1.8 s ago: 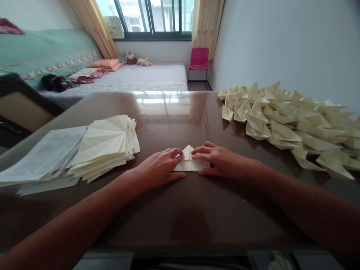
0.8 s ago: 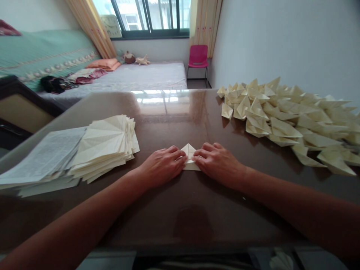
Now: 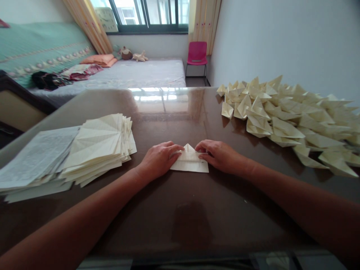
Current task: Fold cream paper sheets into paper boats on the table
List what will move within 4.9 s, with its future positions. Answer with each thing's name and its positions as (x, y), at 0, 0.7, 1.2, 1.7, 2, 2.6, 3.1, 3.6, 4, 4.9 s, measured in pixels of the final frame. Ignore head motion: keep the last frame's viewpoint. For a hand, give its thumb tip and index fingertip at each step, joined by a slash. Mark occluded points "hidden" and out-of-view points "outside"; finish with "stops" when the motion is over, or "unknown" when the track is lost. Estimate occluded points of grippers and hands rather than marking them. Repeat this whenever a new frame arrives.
cream paper sheet folded toward a boat shape: (189, 160) (189, 159) (190, 159) (190, 160) (189, 160) (188, 161) (189, 164) (188, 178) (186, 171) (191, 149)
left hand: (181, 154)/(184, 151) (181, 158)/(189, 153) (182, 168)/(189, 158) (174, 167)/(179, 161) (167, 164)/(169, 165) (169, 163)/(169, 165) (171, 164)/(172, 166) (189, 170)/(192, 155) (186, 157)/(184, 159) (180, 156)/(184, 155)
right hand: (201, 155)/(197, 153) (201, 156)/(196, 154) (200, 160)/(196, 159) (212, 171)/(209, 172) (209, 167)/(209, 169) (198, 159)/(197, 153) (200, 160)/(201, 156) (198, 165)/(197, 162) (196, 159)/(196, 153) (202, 156)/(198, 156)

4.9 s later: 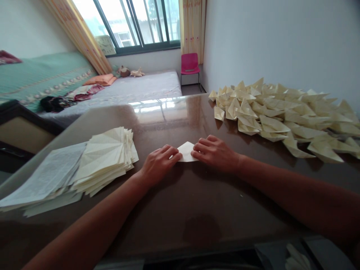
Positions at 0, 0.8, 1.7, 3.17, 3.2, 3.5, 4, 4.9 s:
left hand: (177, 160)/(181, 158) (177, 153)/(179, 153) (184, 162)/(193, 155) (185, 159)/(189, 149) (185, 159)/(189, 149) (185, 163)/(187, 160) (184, 163)/(186, 161) (182, 156)/(186, 148)
right hand: (197, 157)/(194, 158) (199, 150)/(198, 151) (199, 152)/(199, 152) (199, 156)/(199, 153) (199, 156)/(199, 154) (201, 158)/(202, 151) (202, 154)/(201, 152) (198, 148)/(196, 148)

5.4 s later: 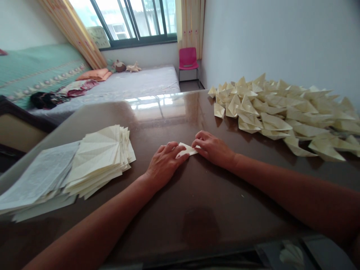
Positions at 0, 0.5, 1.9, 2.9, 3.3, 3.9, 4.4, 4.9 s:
cream paper sheet folded toward a boat shape: (186, 150) (186, 150) (186, 149) (185, 151) (182, 152) (183, 156) stops
left hand: (183, 160)/(189, 155) (183, 155)/(185, 140) (182, 154)/(182, 136) (177, 156)/(179, 145) (177, 158)/(178, 146) (175, 158)/(177, 151) (176, 161)/(181, 154) (179, 157)/(182, 151)
right hand: (197, 149)/(195, 149) (195, 151)/(194, 153) (197, 148)/(195, 153) (194, 152)/(191, 148) (189, 155)/(183, 149) (189, 157)/(186, 158) (188, 157)/(186, 158) (188, 156)/(186, 155)

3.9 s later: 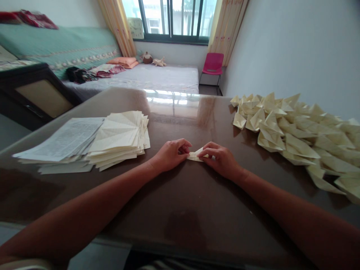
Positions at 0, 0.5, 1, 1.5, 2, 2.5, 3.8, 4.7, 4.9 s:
cream paper sheet folded toward a boat shape: (196, 155) (196, 157) (196, 157) (197, 157) (197, 155) (202, 154) (201, 148) stops
left hand: (188, 155)/(191, 149) (189, 158)/(195, 153) (192, 155)/(195, 150) (191, 157)/(195, 152) (193, 153)/(195, 151) (195, 154)/(196, 152) (190, 150)/(188, 154) (195, 147)/(186, 154) (194, 146)/(185, 154)
right hand: (202, 158)/(199, 158) (201, 157)/(198, 158) (201, 156)/(199, 155) (201, 155)/(196, 150) (203, 153)/(200, 152) (204, 151)/(203, 148) (217, 141)/(215, 146) (211, 148)/(214, 154) (211, 147)/(213, 153)

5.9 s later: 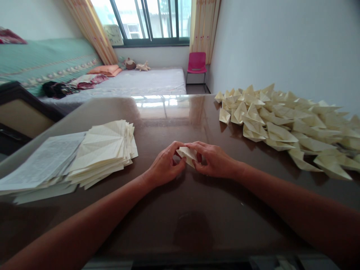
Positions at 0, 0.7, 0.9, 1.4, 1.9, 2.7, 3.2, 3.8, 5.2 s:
cream paper sheet folded toward a boat shape: (188, 155) (189, 160) (192, 163) (192, 164) (192, 164) (194, 164) (193, 165) (193, 165) (191, 163)
left hand: (187, 160)/(187, 150) (184, 160)/(185, 152) (185, 160)/(187, 154) (181, 166)/(187, 163) (184, 171)/(190, 169) (188, 172)/(194, 169) (186, 171)/(187, 169) (184, 171)/(187, 169) (185, 157)/(186, 152)
right hand: (194, 164)/(183, 146) (193, 157)/(184, 140) (191, 158)/(183, 144) (198, 163)/(193, 157) (203, 166)/(194, 167) (204, 160)/(197, 162) (196, 186)/(184, 158) (197, 188)/(184, 158) (195, 156)/(196, 153)

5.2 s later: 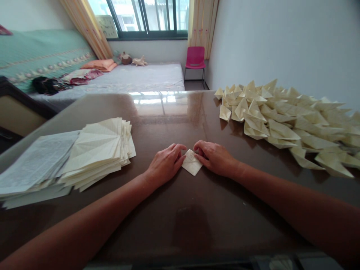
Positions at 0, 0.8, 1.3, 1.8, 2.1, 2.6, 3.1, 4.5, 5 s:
cream paper sheet folded toward a boat shape: (191, 162) (192, 162) (192, 162) (192, 164) (190, 153) (191, 158) stops
left hand: (185, 156)/(186, 151) (180, 169)/(188, 160) (181, 168)/(186, 164) (183, 164)/(189, 152) (184, 158)/(181, 156) (186, 166)/(189, 165) (185, 160)/(187, 159) (183, 166)/(189, 159) (179, 167)/(184, 161)
right hand: (196, 155)/(196, 152) (204, 165)/(195, 156) (203, 162)/(203, 161) (195, 161)/(195, 159) (192, 163)/(193, 152) (198, 161)/(197, 160) (199, 160)/(200, 162) (204, 164)/(196, 156) (209, 169)/(205, 168)

